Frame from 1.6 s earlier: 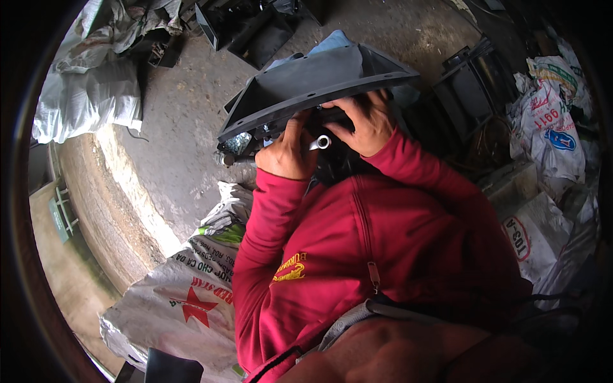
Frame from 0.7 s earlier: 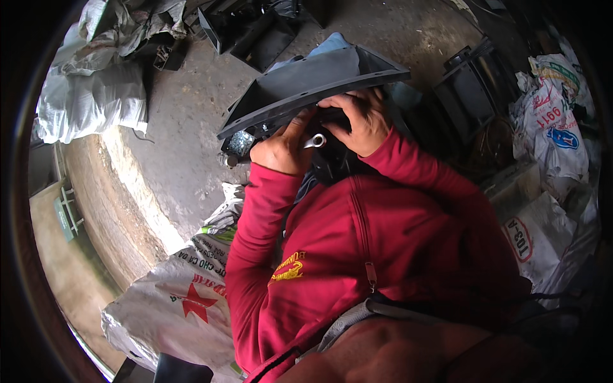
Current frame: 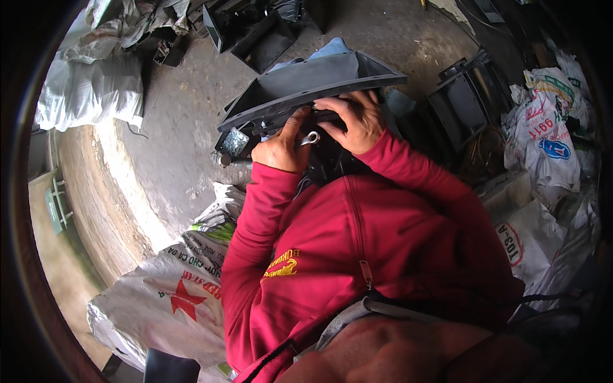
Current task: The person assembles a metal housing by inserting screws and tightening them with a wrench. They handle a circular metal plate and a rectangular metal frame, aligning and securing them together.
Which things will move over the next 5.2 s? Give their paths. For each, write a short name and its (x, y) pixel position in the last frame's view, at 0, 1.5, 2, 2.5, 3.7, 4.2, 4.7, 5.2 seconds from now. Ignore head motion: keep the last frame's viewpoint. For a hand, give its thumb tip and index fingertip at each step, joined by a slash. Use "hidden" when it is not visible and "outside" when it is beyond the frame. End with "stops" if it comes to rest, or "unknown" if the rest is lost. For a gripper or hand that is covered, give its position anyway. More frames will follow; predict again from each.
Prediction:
silver combination wrench: (306, 140) (268, 151) (304, 145) (272, 132) (311, 130) (285, 143) (332, 112) (257, 141)
left hand: (306, 139)/(303, 110) (287, 133)/(281, 125) (317, 126)/(312, 114) (288, 118)/(291, 110) (313, 115)/(308, 108) (301, 120)/(299, 116) (316, 112)/(314, 107) (279, 119)/(284, 114)
right hand: (324, 125)/(316, 100) (326, 131)/(322, 99) (324, 122)/(318, 93) (322, 121)/(319, 92) (321, 120)/(322, 93) (320, 121)/(323, 97) (323, 118)/(331, 90) (317, 122)/(322, 98)

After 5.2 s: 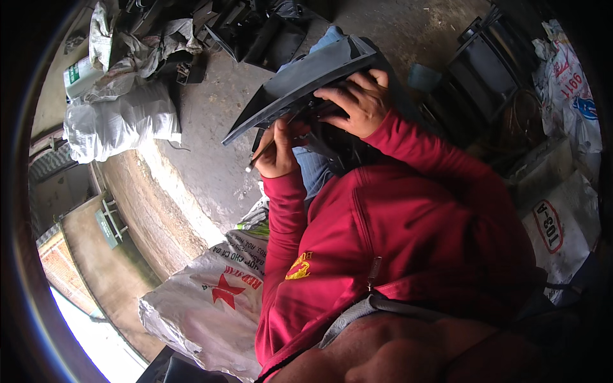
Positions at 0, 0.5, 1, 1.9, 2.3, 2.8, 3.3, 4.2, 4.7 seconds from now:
silver combination wrench: (268, 146) (280, 138) (284, 150) (303, 114) (300, 123) (307, 116) (305, 124) (296, 121) (301, 109)
left hand: (282, 123)/(291, 115) (288, 116)/(301, 109) (299, 123)/(307, 113) (307, 119)/(305, 107) (313, 124)/(311, 105) (314, 125)/(308, 100) (315, 131)/(310, 103) (308, 125)/(294, 113) (312, 109)/(296, 97)

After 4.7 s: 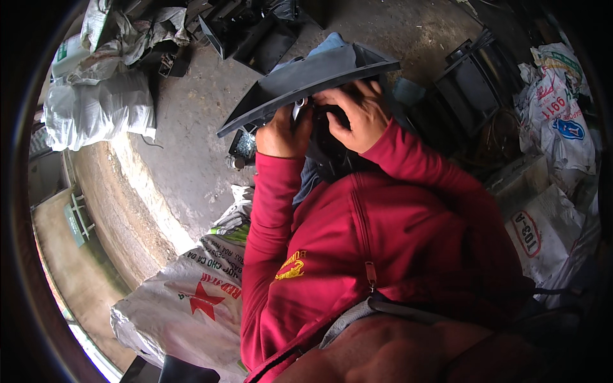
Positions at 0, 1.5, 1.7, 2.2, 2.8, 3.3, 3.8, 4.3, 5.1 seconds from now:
silver combination wrench: (297, 110) (308, 133) (304, 132) (313, 135) (315, 135) (307, 129) (299, 137) (305, 139) (318, 135)
left hand: (308, 112)/(293, 98) (311, 129)/(303, 107) (311, 131)/(304, 108) (312, 133)/(308, 106) (314, 135)/(309, 108) (310, 132)/(308, 105) (308, 138)/(306, 109) (313, 142)/(305, 109) (320, 138)/(304, 105)
right hand: (330, 116)/(318, 97) (336, 120)/(316, 96) (340, 118)/(319, 95) (341, 116)/(322, 96) (339, 116)/(322, 93) (340, 120)/(325, 90) stops

